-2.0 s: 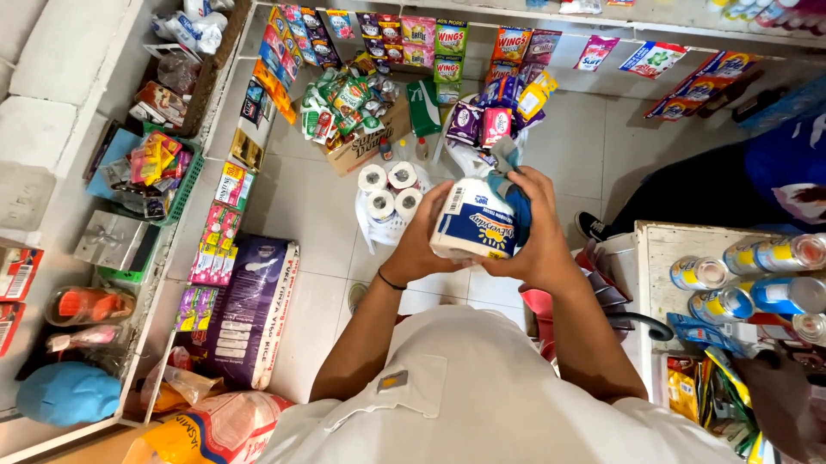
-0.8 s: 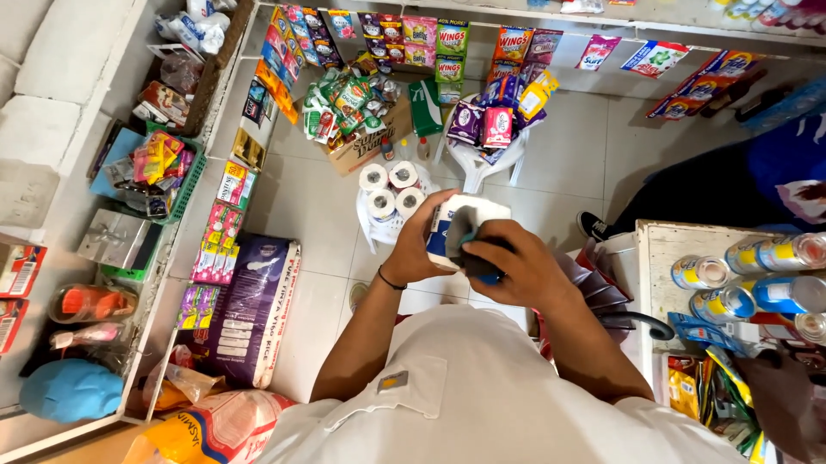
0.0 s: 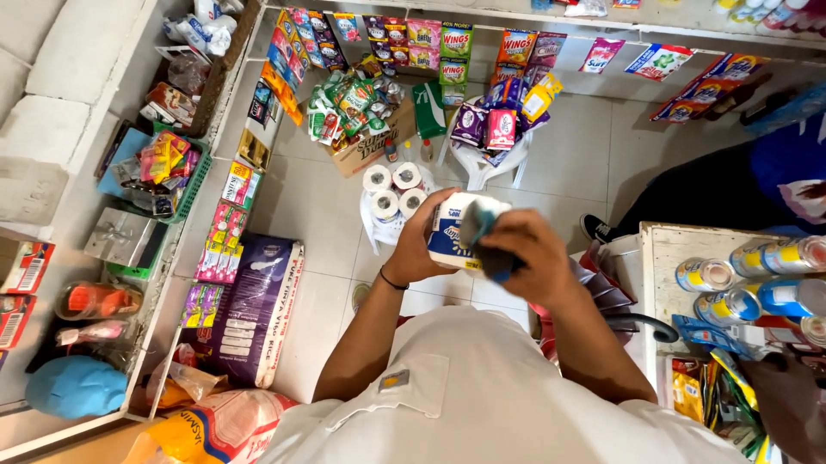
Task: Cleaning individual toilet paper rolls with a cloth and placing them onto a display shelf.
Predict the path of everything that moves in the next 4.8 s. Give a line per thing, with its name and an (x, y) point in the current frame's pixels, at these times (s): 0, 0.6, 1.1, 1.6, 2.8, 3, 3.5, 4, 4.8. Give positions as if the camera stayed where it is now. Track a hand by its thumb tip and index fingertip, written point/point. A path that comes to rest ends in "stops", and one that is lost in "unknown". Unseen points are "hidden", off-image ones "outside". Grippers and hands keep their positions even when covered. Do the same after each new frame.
toilet paper roll with blue label: (457, 229) (456, 228) (458, 233) (449, 223) (397, 256) (396, 255) (314, 216) (79, 343) (48, 451)
blue and grey cloth: (488, 241) (484, 257) (508, 225) (486, 237) (414, 199) (396, 201) stops
left hand: (469, 267)/(456, 191) (466, 268)/(452, 190) (461, 266)/(448, 191) (457, 260)/(441, 188) (400, 259)/(379, 254) (402, 260)/(374, 247) (329, 244)/(280, 224) (111, 354)/outside (91, 442)/outside
right hand: (479, 253)/(482, 235) (474, 268)/(480, 250) (488, 242)/(497, 223) (475, 247)/(482, 231) (428, 218)/(430, 198) (412, 229)/(412, 220) (338, 221)/(333, 190) (164, 351)/(120, 288) (90, 445)/(15, 427)

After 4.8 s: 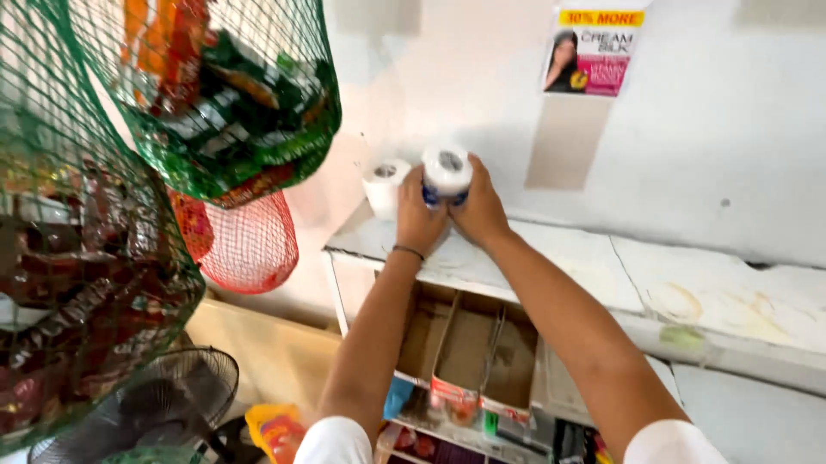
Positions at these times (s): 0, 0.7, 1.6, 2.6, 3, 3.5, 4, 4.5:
toilet paper roll with blue label: (447, 177) (453, 177) (462, 165) hidden hidden hidden hidden hidden
left hand: (446, 201)/(419, 160) (435, 189)/(395, 157) (438, 179)/(406, 138) (532, 255)/(516, 231) (550, 283)/(547, 240) (633, 330)/(650, 287) (757, 415)/(793, 383) (643, 432)/(658, 407)
right hand: (449, 203)/(471, 152) (457, 206)/(481, 162) (475, 198)/(484, 156) unknown

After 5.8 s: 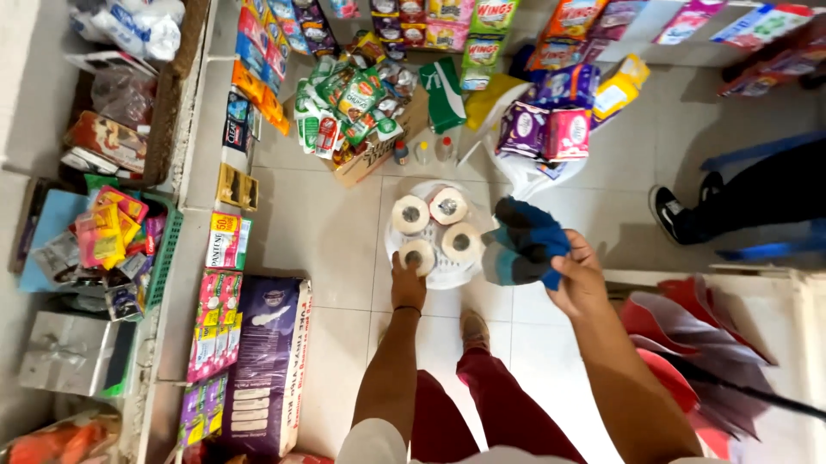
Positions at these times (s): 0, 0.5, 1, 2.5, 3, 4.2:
blue and grey cloth: (524, 244) outside outside (621, 422) outside outside
toilet paper roll with blue label: (416, 256) outside outside outside outside outside
left hand: (423, 276)/(416, 258) (488, 348)/(470, 328) (538, 385)/(487, 340) (566, 412)/(506, 342) (556, 410)/(530, 341) (417, 311)/(474, 283)
right hand: (551, 259)/(557, 237) outside/(644, 463) outside (599, 407)/(607, 374) outside/(631, 433) outside

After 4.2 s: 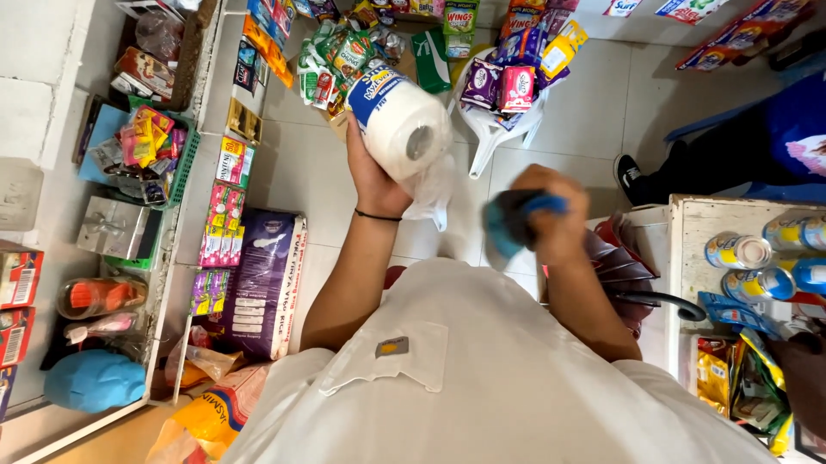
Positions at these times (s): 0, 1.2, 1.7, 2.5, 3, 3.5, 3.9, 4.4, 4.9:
blue and grey cloth: (514, 219) (483, 187) (499, 213) (498, 148) (533, 198) (477, 155) (330, 102) (378, 156) (442, 189)
toilet paper roll with blue label: (399, 122) (496, 144) (448, 170) (460, 169) (496, 187) (419, 159) (347, 119) (389, 137) (444, 164)
left hand: (344, 111)/(390, 98) (455, 153)/(439, 130) (441, 166)/(435, 136) (465, 168)/(487, 171) (464, 199)/(492, 136) (405, 203)/(412, 115) (354, 145)/(363, 86) (357, 176)/(411, 117) (413, 187)/(470, 149)
right hand: (529, 214)/(514, 202) (481, 187)/(494, 178) (512, 178)/(524, 180) (460, 192)/(491, 138) (486, 191)/(551, 168) (469, 145)/(484, 144) (299, 153)/(325, 92) (343, 190)/(378, 155) (414, 201)/(443, 188)

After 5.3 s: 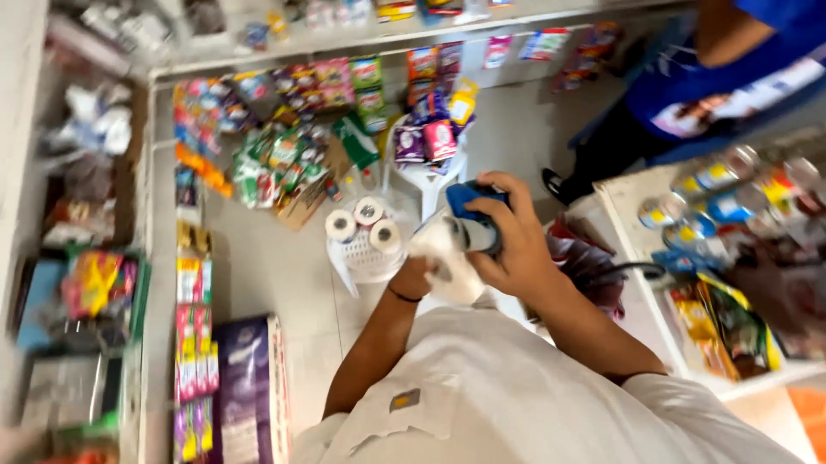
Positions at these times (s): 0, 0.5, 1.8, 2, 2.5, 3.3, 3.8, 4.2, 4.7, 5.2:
blue and grey cloth: (475, 215) (480, 228) (464, 231) (468, 224) (467, 241) (543, 204) (528, 204) (492, 213) (502, 207) (445, 224)
toilet paper roll with blue label: (447, 260) (444, 255) (437, 254) (435, 247) (428, 265) (488, 204) (475, 204) (444, 228) (452, 216) (482, 209)
left hand: (438, 265)/(462, 228) (442, 263)/(463, 237) (393, 233)/(441, 196) (356, 249)/(406, 211) (382, 243)/(437, 201) (418, 227)/(452, 203) (440, 224)/(450, 216) (385, 227)/(430, 207) (403, 215)/(435, 203) (409, 221)/(442, 210)
right hand: (461, 240)/(467, 202) (487, 283)/(462, 218) (455, 273)/(448, 225) (454, 272)/(448, 212) (455, 291)/(452, 234) (502, 225)/(504, 190) (477, 240)/(501, 179) (458, 257)/(479, 204) (469, 247)/(489, 199) (441, 271)/(435, 218)

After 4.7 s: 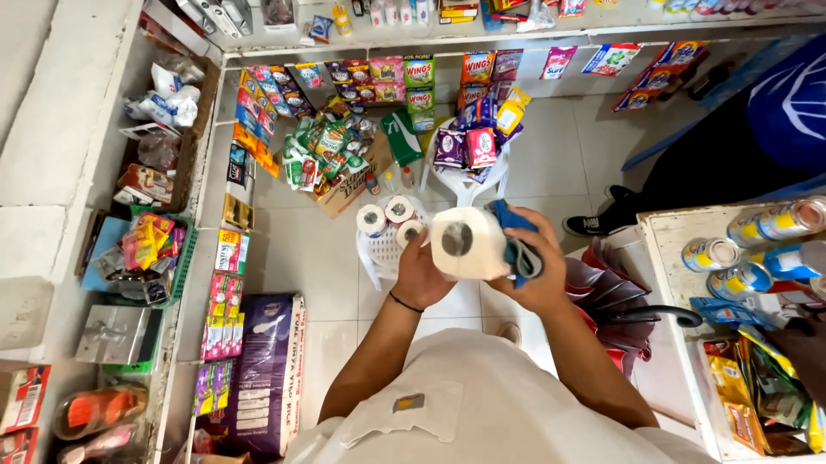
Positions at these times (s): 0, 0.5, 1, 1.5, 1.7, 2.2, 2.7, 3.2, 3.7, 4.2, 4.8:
blue and grey cloth: (519, 242) (457, 253) (499, 257) (518, 268) (554, 252) (598, 255) (570, 247) (553, 244) (527, 239) (524, 235) (506, 237)
toilet paper roll with blue label: (469, 242) (500, 239) (529, 239) (554, 260) (512, 261) (533, 249) (514, 251) (500, 242) (484, 246) (477, 246) (475, 247)
left hand: (421, 234)/(455, 226) (426, 240)/(460, 234) (459, 241)/(490, 237) (492, 258)/(518, 254) (495, 243)/(528, 254) (504, 228)/(547, 230) (499, 241)/(527, 235) (480, 225)/(514, 225) (466, 234)/(496, 229) (449, 239)/(484, 230) (453, 235)/(487, 229)
right hand: (480, 277)/(506, 232) (447, 298)/(448, 244) (471, 298)/(484, 251) (496, 308)/(504, 267) (534, 288)/(548, 251) (580, 284)/(592, 251) (558, 267)/(568, 238) (532, 269)/(550, 232) (503, 278)/(522, 233) (516, 258)/(519, 236) (509, 261)/(502, 250)

